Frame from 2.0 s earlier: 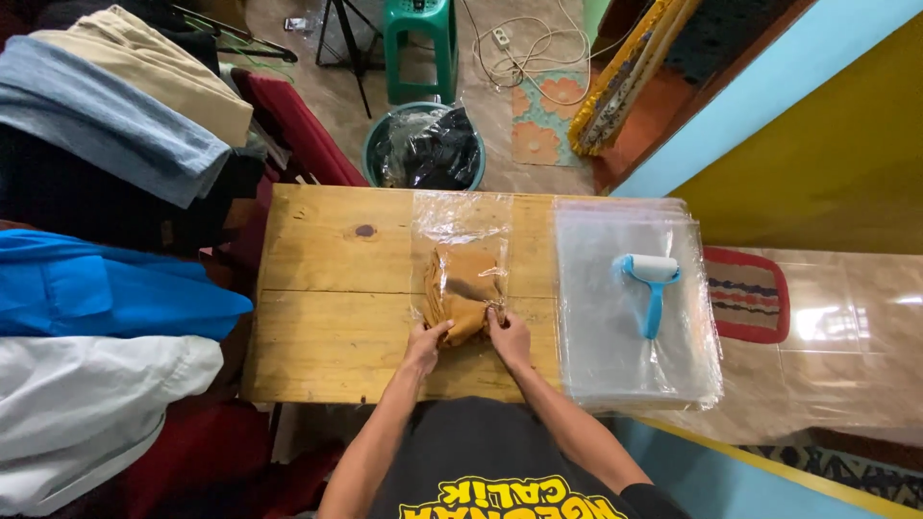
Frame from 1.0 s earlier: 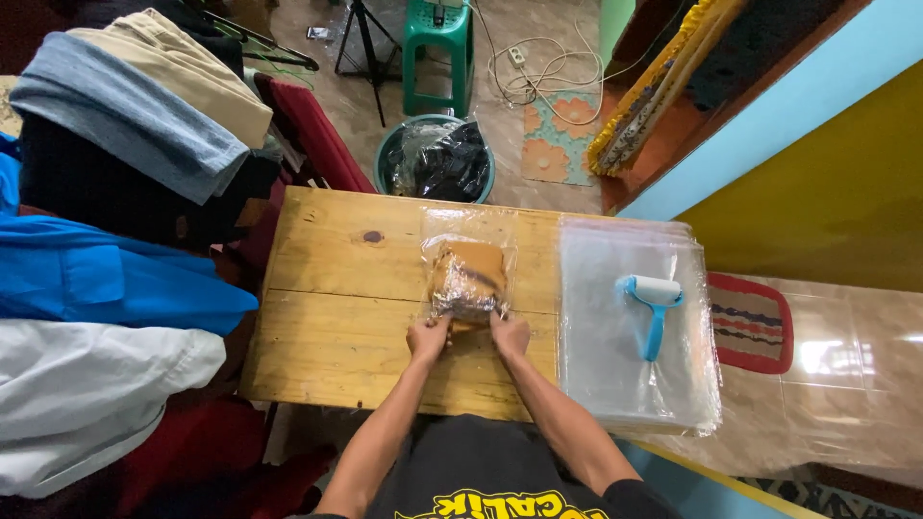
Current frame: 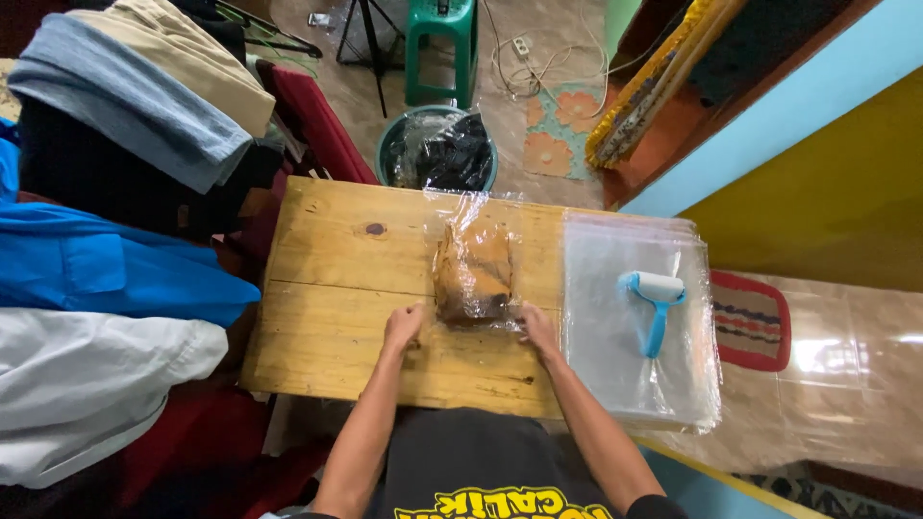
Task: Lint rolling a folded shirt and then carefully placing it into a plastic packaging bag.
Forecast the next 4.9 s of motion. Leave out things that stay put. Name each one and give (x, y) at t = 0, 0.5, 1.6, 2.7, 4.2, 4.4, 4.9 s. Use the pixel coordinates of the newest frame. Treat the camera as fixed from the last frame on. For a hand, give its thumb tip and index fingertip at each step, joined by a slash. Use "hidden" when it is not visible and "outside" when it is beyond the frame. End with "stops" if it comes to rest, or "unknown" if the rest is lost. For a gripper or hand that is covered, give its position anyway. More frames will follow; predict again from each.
folded brown shirt: (473, 272) (476, 240) (466, 281) stops
clear plastic packaging bag: (473, 262) (475, 237) (468, 298) (469, 298) (470, 308) stops
left hand: (427, 310)/(425, 318) (449, 267)/(447, 270) (423, 353)/(420, 352) (429, 342)/(426, 342) (422, 248)/(419, 250) (419, 245)/(418, 246) (423, 232)/(420, 236)
right hand: (517, 308)/(518, 304) (501, 268)/(504, 270) (512, 339)/(515, 339) (511, 331)/(514, 333) (514, 313)/(513, 314) (512, 309)/(511, 311) (515, 308)/(518, 309)

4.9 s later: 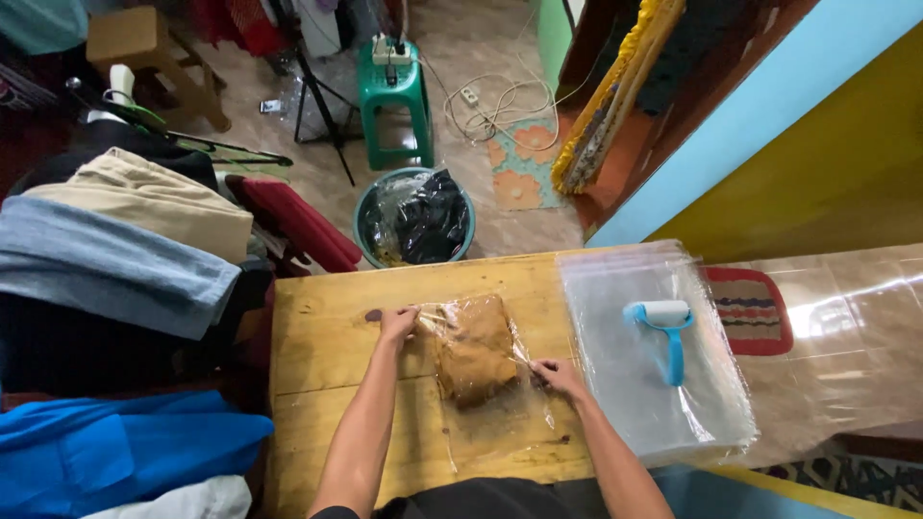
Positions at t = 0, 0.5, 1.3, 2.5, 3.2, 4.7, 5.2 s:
clear plastic packaging bag: (483, 372) (478, 363) (478, 359) (484, 350) (490, 378) (476, 393) (473, 388)
left hand: (421, 306)/(419, 310) (411, 320)/(405, 333) (444, 391)/(442, 392) (425, 335)/(425, 348) (436, 383)/(434, 393) (475, 373)/(457, 345) (471, 376)/(457, 349)
right hand: (532, 365)/(534, 364) (527, 374)/(524, 376) (529, 387)/(531, 387) (559, 327)/(548, 337) (573, 351)/(559, 360) (474, 372)/(480, 340) (475, 372)/(478, 339)

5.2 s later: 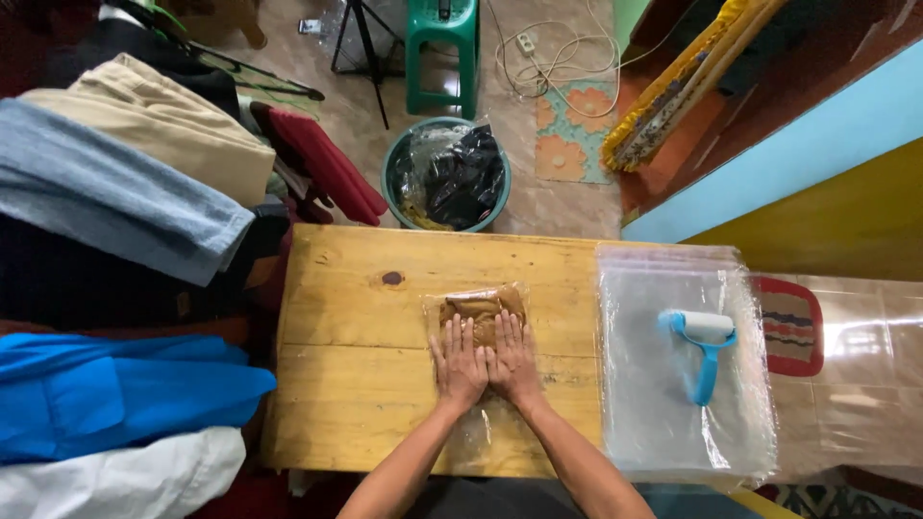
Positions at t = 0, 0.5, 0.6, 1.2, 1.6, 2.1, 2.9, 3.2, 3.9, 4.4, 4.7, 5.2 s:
left hand: (482, 350)/(471, 320) (505, 319)/(505, 288) (505, 318)/(506, 286) (431, 362)/(415, 348) (436, 381)/(436, 386) (435, 366)/(423, 359) (529, 276)/(528, 274) (532, 273)/(534, 264) (437, 409)/(432, 406) (439, 390)/(429, 389) (422, 385)/(424, 386) (421, 367)/(425, 370)
right hand: (486, 348)/(496, 315) (490, 349)/(498, 313) (490, 346)/(497, 312) (531, 352)/(540, 332) (533, 373)/(533, 375) (535, 366)/(533, 363) (543, 376)/(537, 379) (545, 378)/(537, 377) (534, 412)/(527, 412) (534, 409)/(531, 410) (532, 409)/(528, 410) (534, 396)/(531, 394)

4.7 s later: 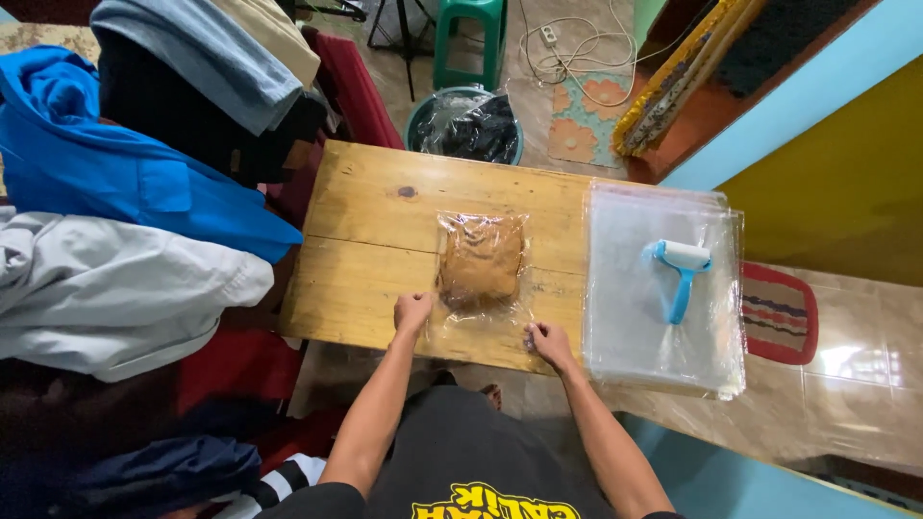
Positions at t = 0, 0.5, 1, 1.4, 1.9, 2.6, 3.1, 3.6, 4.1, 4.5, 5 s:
folded brown shirt: (480, 261) (479, 262) (480, 261) (481, 261) (479, 261) (492, 289) (504, 247) (480, 257) (481, 247) stops
clear plastic packaging bag: (480, 283) (478, 282) (478, 283) (479, 283) (479, 283) (496, 280) (510, 246) (482, 266) (482, 239) stops
left hand: (428, 299)/(429, 304) (429, 277)/(432, 284) (437, 272)/(434, 279) (437, 293)/(437, 304) (434, 311)/(432, 315) (421, 238)/(433, 241) (417, 243)/(428, 244) (426, 249)/(429, 253) (435, 199)/(438, 205) (443, 202)/(444, 209) (445, 215)/(436, 219)
right hand: (525, 326)/(522, 330) (529, 317)/(526, 319) (524, 319)/(524, 318) (515, 315)/(520, 316) (520, 319)/(518, 330) (581, 252)/(565, 257) (620, 256)/(601, 262) (540, 255)/(536, 262) (533, 203)/(532, 213) (525, 210)/(526, 223) (523, 210)/(525, 224)

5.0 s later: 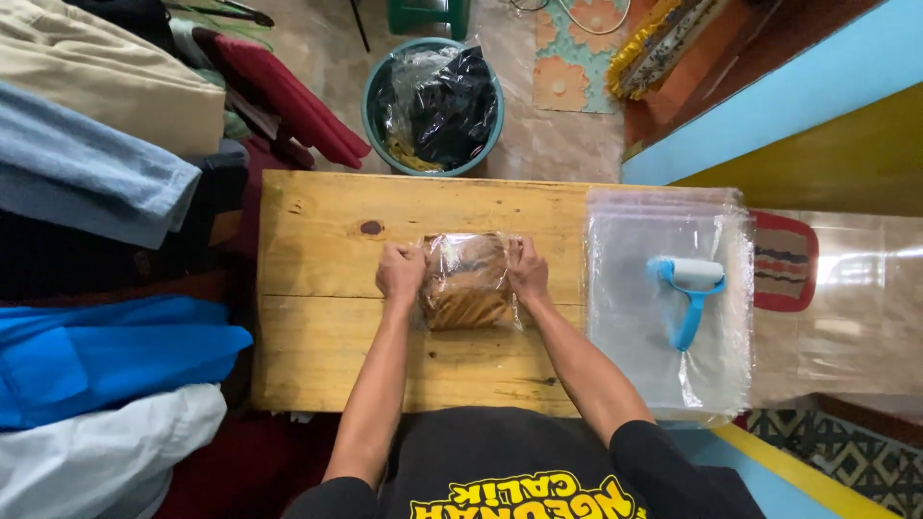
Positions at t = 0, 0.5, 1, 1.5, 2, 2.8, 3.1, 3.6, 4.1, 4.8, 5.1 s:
left hand: (418, 249)/(409, 254) (461, 277)/(443, 249) (457, 287)/(428, 254) (424, 244)/(401, 229) (405, 254)/(401, 252) (465, 274)/(447, 248) (460, 285)/(453, 259) stops
right hand: (508, 239)/(510, 249) (497, 248)/(506, 252) (463, 264)/(470, 235) (464, 276)/(471, 239) (463, 282)/(470, 244) (466, 286)/(469, 252) (463, 289)/(469, 255) (463, 288)/(469, 254) (462, 286)/(468, 252) (465, 285)/(469, 251) (469, 285)/(475, 253)

